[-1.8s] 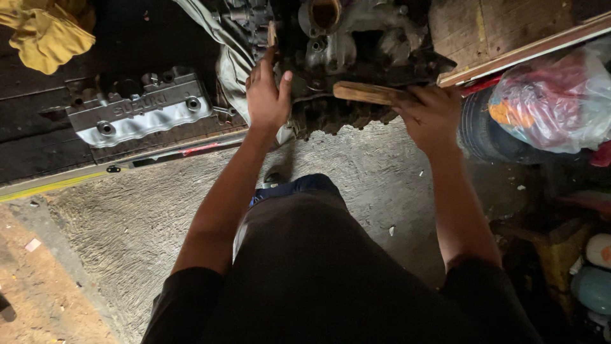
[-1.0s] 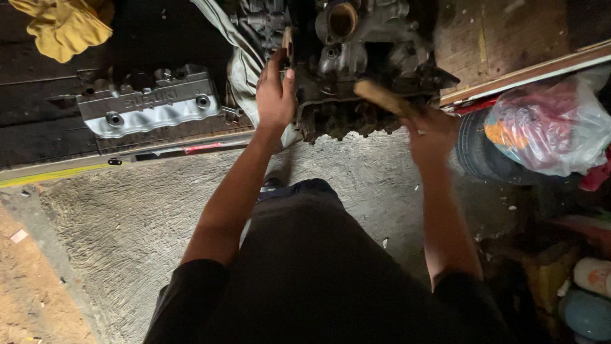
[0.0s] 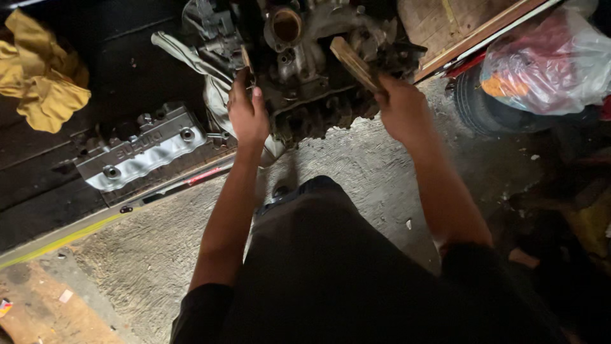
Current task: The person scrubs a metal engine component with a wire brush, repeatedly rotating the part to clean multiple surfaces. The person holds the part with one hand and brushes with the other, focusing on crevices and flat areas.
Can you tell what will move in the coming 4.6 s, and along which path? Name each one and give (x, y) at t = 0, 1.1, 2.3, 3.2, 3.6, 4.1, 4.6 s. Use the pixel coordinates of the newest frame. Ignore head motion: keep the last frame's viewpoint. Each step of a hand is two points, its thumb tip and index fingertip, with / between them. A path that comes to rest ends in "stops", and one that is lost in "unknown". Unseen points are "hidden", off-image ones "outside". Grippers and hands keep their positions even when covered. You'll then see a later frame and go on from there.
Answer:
wooden wire brush: (358, 67) (377, 54) (389, 55) (359, 83) (373, 70) (400, 72) (414, 101)
right hand: (379, 95)/(378, 76) (401, 87)/(393, 67) (408, 96)/(402, 76) (382, 104)/(374, 91) (396, 103)/(397, 89) (417, 107)/(419, 88) (422, 127)/(430, 112)

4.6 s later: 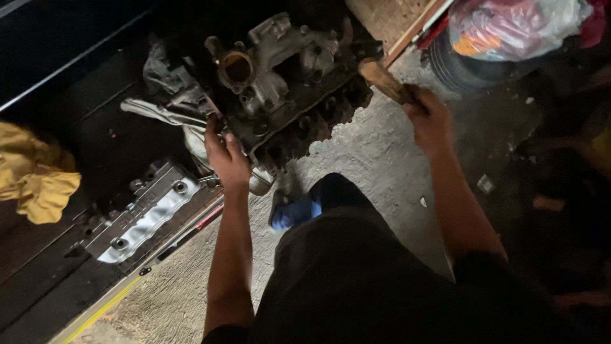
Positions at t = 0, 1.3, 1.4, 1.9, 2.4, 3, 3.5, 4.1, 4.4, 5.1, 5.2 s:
wooden wire brush: (390, 84) (381, 80) (386, 68) (386, 70) (374, 85) (370, 87) (372, 84) (371, 88) (384, 61) (376, 74) (364, 91)
metal cylinder head with intake manifold: (288, 94) (295, 110) (294, 109) (293, 107) (291, 108) (295, 106) stops
left hand: (229, 133)/(211, 117) (231, 148)/(208, 139) (231, 148)/(207, 139) (231, 144)/(209, 136) (230, 147)/(210, 139) (233, 143)/(216, 135) stops
right hand: (407, 107)/(409, 89) (401, 76)/(403, 67) (411, 63)/(415, 56) (408, 67)/(411, 59) (394, 82)/(399, 72) (390, 84)/(394, 79) (395, 80)/(397, 71) (390, 86)/(392, 73) (405, 62)/(411, 55) (399, 74)/(402, 67) (387, 88)/(391, 79)

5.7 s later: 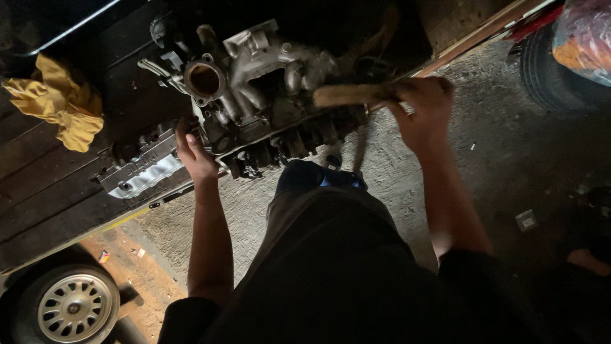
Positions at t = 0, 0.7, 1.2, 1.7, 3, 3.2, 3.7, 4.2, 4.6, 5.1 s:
wooden wire brush: (355, 95) (353, 104) (386, 73) (386, 81) (384, 78) (379, 67) (359, 58) (362, 62) (365, 51) (370, 49)
right hand: (379, 100)/(386, 89) (379, 108)/(385, 96) (408, 87)/(417, 80) (407, 81)/(419, 74) (401, 77)/(427, 65) (396, 61)/(423, 52) (387, 79)/(391, 64) (383, 91)/(381, 79) (378, 76)/(388, 55) (376, 79)/(379, 62)

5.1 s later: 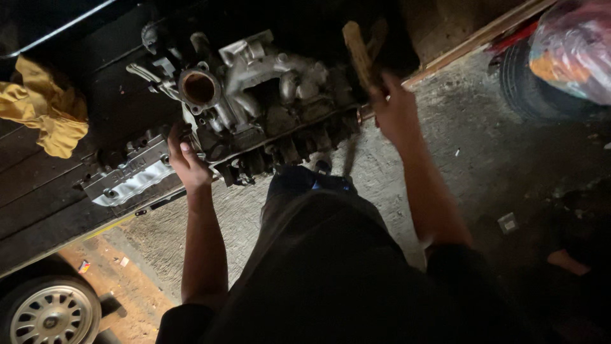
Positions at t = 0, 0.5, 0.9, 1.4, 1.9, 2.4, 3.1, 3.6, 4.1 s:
wooden wire brush: (362, 59) (335, 60) (380, 86) (349, 78) (350, 76) (351, 78) (370, 68) (345, 96) (350, 93)
right hand: (368, 88)/(371, 72) (349, 84)/(353, 67) (391, 109)/(390, 89) (363, 107)/(361, 90) (365, 103)/(364, 91) (362, 113)/(365, 92) (379, 112)/(388, 84) (361, 119)/(367, 101) (376, 104)/(375, 82)

